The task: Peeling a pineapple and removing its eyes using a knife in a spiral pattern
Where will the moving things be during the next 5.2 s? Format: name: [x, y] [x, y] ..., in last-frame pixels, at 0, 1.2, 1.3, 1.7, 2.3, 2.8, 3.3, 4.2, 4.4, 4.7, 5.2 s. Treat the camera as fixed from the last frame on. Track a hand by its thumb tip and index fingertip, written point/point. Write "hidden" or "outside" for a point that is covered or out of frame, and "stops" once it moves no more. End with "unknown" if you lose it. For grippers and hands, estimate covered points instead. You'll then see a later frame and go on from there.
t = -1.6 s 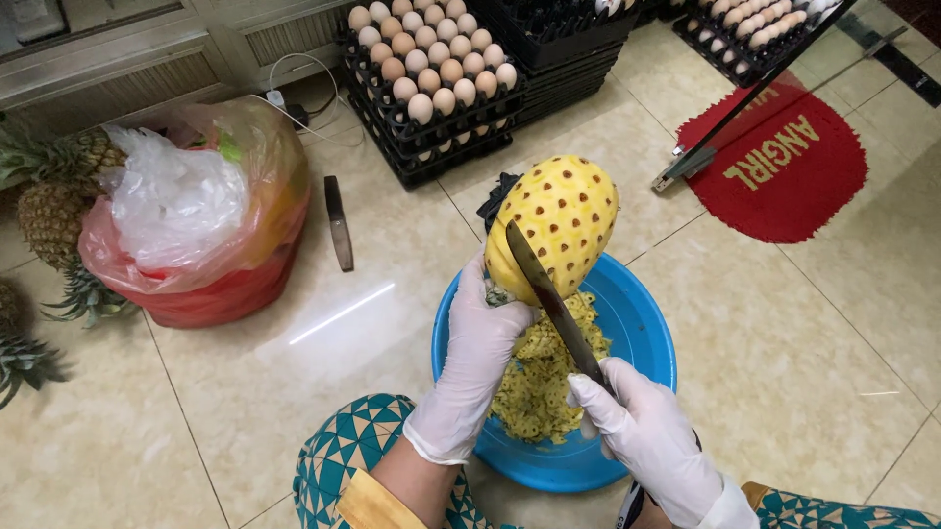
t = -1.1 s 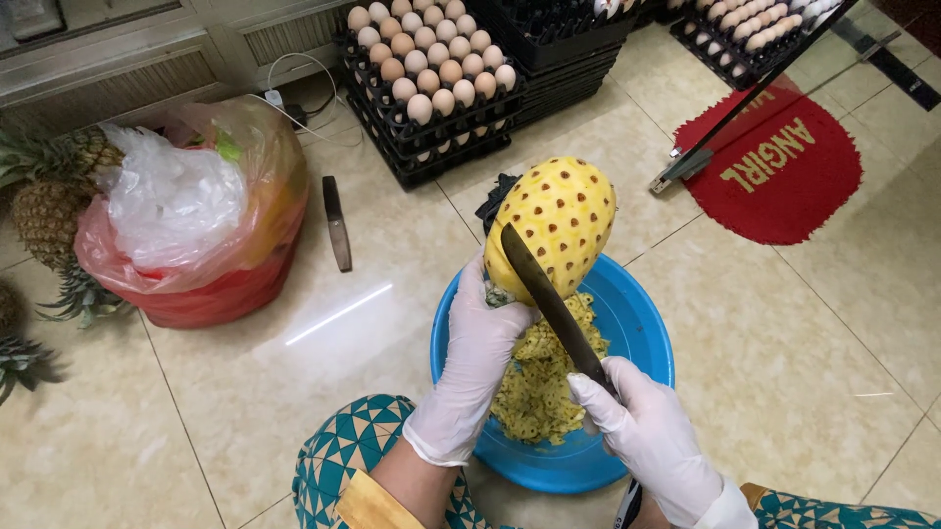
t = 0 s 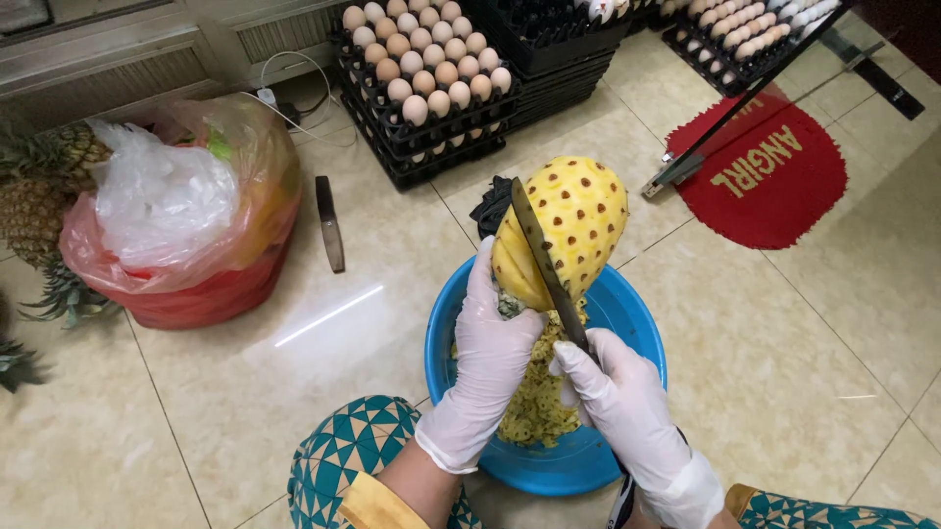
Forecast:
peeled yellow pineapple: [560, 232] [569, 243] [571, 243] [583, 253] [559, 241] [534, 223] [533, 228] [529, 240] [531, 243] [533, 249] [540, 244]
long dark-bladed knife with wooden handle: [566, 312] [599, 351] [599, 351] [599, 344] [646, 323] [635, 362] [562, 361] [562, 356] stops
left hand: [540, 312]/[492, 239] [536, 328]/[516, 251] [536, 328]/[517, 252] [551, 333]/[526, 249] [541, 325]/[507, 240] [523, 300]/[478, 222] [515, 313]/[503, 284] [508, 311]/[511, 308] [509, 312]/[514, 310] [514, 311]/[521, 315] [519, 322]/[528, 317]
right hand: [561, 341]/[561, 372] [618, 362]/[568, 433] [616, 360]/[567, 432] [612, 346]/[560, 419] [659, 349]/[588, 402] [646, 383]/[594, 433] [574, 413]/[584, 423] [570, 401]/[589, 423] [571, 401]/[592, 420] [573, 400]/[591, 421] [573, 397]/[574, 421]

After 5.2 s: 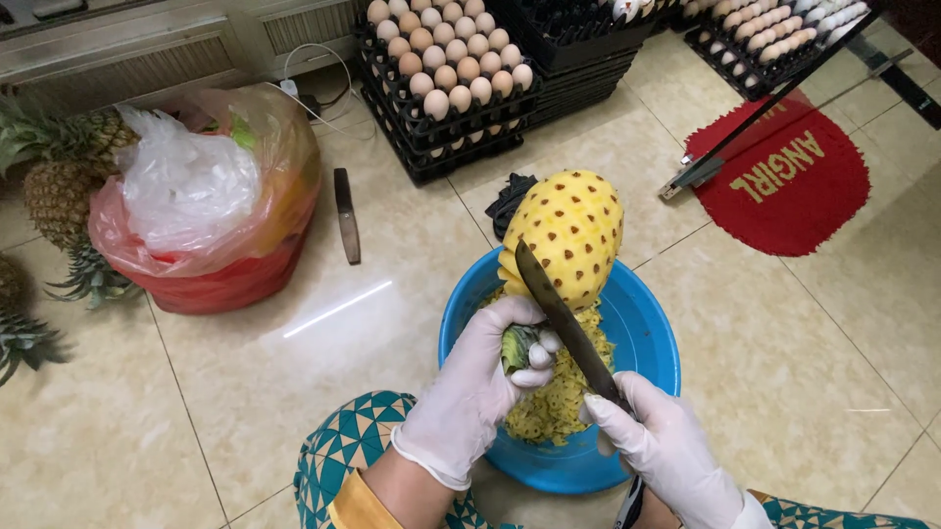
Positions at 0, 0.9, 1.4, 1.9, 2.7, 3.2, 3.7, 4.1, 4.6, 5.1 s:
peeled yellow pineapple: [563, 241] [563, 238] [573, 244] [586, 254] [577, 237] [582, 234] [587, 236] stops
long dark-bladed knife with wooden handle: [584, 350] [613, 365] [612, 367] [609, 353] [641, 383] [617, 365] [609, 356] [607, 354] [641, 354] [636, 363]
left hand: [540, 318]/[548, 314] [541, 309]/[552, 307] [542, 317]/[555, 314] [560, 334]/[556, 319] [558, 333]/[543, 253] [554, 338]/[546, 251] [557, 347]/[551, 250] [561, 343]/[534, 234] [554, 338]/[537, 245] [556, 339]/[546, 250]
right hand: [590, 396]/[589, 420] [633, 392]/[582, 458] [633, 396]/[581, 457] [627, 383]/[576, 439] [638, 411]/[628, 415] [620, 420]/[639, 444] [610, 406]/[619, 424] [609, 401]/[598, 421] [655, 402]/[588, 450] [659, 400]/[593, 462]

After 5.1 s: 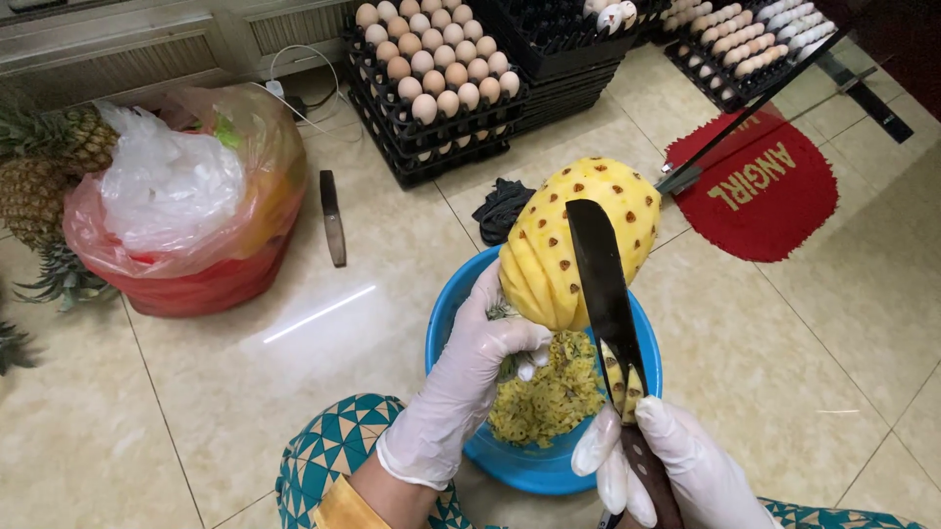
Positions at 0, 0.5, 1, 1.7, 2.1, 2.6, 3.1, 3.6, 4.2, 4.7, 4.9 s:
peeled yellow pineapple: [578, 244] [577, 243] [591, 244] [614, 218] [604, 231] [592, 279] [591, 270] [594, 263] [596, 255] [579, 224] [580, 214]
long dark-bladed knife with wooden handle: [622, 363] [615, 357] [616, 322] [605, 320] [663, 378] [665, 403] [618, 385] [618, 375] [621, 364] [613, 339] [611, 327]
left hand: [545, 339]/[535, 252] [540, 343]/[534, 247] [558, 340]/[536, 234] [595, 301]/[565, 212] [587, 306]/[536, 218] [572, 351]/[529, 256] [563, 348]/[524, 250] [568, 342]/[529, 246] [570, 332]/[528, 240] [552, 302]/[506, 204] [556, 293]/[506, 196]
right hand: [644, 398]/[580, 461] [635, 379]/[579, 447] [626, 330]/[573, 400] [608, 360]/[603, 388] [657, 362]/[629, 403] [671, 412]/[633, 452] [620, 430]/[634, 455] [626, 419]/[621, 440] [630, 409]/[627, 432] [621, 375]/[610, 403] [619, 362]/[608, 393]

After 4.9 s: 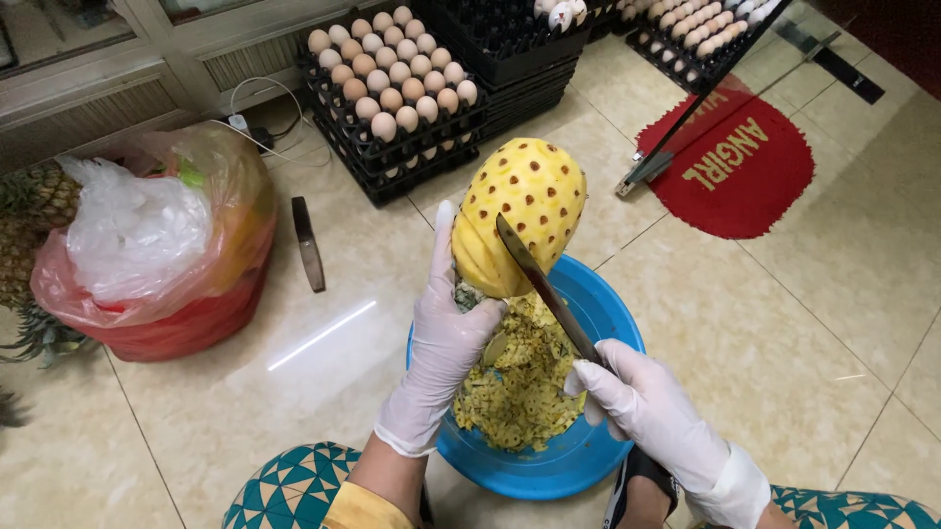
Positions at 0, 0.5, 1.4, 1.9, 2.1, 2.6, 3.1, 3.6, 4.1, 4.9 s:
peeled yellow pineapple: [519, 217] [555, 235] [542, 232] [544, 232] [546, 234] [552, 240] [568, 256] [549, 240] [544, 237] [558, 247]
long dark-bladed knife with wooden handle: [570, 325] [573, 299] [592, 305] [590, 306] [586, 300] [586, 291] [597, 284] [572, 324] [569, 329] [570, 317]
left hand: [505, 299]/[445, 208] [515, 320]/[476, 216] [516, 306]/[476, 217] [510, 315]/[482, 218] [516, 311]/[482, 216] [519, 318]/[486, 215] [524, 322]/[499, 228] [504, 322]/[482, 225] [507, 311]/[470, 226] [506, 332]/[486, 236]
right hand: [579, 360]/[575, 391] [578, 335]/[569, 369] [611, 310]/[562, 382] [607, 313]/[562, 388] [603, 306]/[558, 381] [596, 294]/[552, 369] [604, 281]/[559, 355] [582, 372]/[578, 400] [576, 368]/[576, 397] [571, 356]/[565, 391]

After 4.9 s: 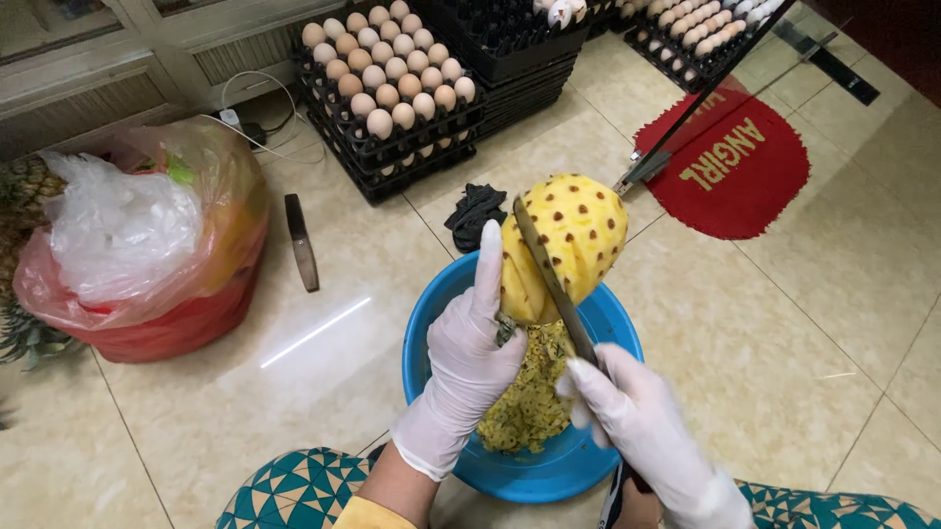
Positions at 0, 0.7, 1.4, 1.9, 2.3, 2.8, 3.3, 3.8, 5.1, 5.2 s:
peeled yellow pineapple: [562, 248] [559, 254] [565, 259] [576, 266] [562, 256] [535, 238] [528, 242] [517, 234] [548, 242] [554, 240]
long dark-bladed knife with wooden handle: [572, 319] [599, 344] [601, 343] [599, 323] [652, 319] [581, 359] [557, 363] [558, 360] [562, 357] [561, 347]
left hand: [507, 334]/[488, 237] [514, 328]/[487, 232] [512, 336]/[494, 238] [516, 341]/[507, 243] [508, 335]/[496, 240] [514, 327]/[486, 239] [501, 316]/[504, 326] [496, 307]/[571, 290] [519, 333]/[608, 309] [520, 332]/[608, 312]
right hand: [573, 359]/[567, 394] [618, 352]/[566, 424] [616, 351]/[568, 424] [613, 326]/[563, 402] [662, 341]/[623, 393] [586, 400]/[611, 424] [566, 409]/[589, 425] [571, 402]/[572, 402] [579, 397]/[583, 401] [583, 392]/[598, 408]

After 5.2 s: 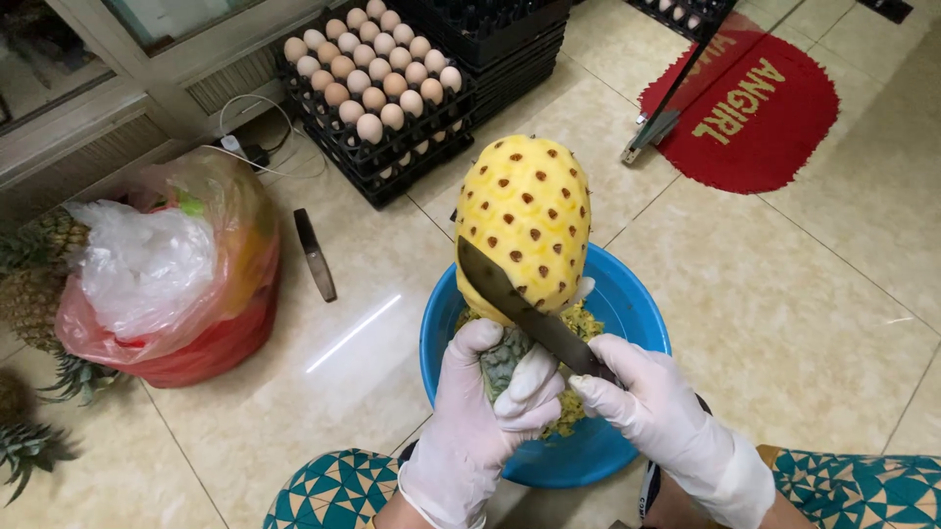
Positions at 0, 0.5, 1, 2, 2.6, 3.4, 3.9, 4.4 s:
peeled yellow pineapple: [523, 231] [507, 235] [526, 241] [563, 253] [533, 239] [542, 242] [524, 237] [530, 241]
long dark-bladed knife with wooden handle: [554, 335] [596, 370] [610, 362] [613, 355] [605, 372] [588, 354] [586, 378] [603, 366]
left hand: [497, 329]/[590, 297] [493, 317]/[511, 375] [493, 333]/[543, 335] [523, 351]/[579, 351] [512, 333]/[536, 343] [526, 350]/[539, 341] [517, 338]/[517, 316] [500, 336]/[530, 349]
right hand: [579, 378]/[599, 392] [628, 430]/[583, 448] [635, 396]/[600, 445] [644, 396]/[614, 440] [632, 420]/[654, 432] [606, 402]/[628, 407] [602, 439]/[589, 429] [630, 394]/[590, 468]

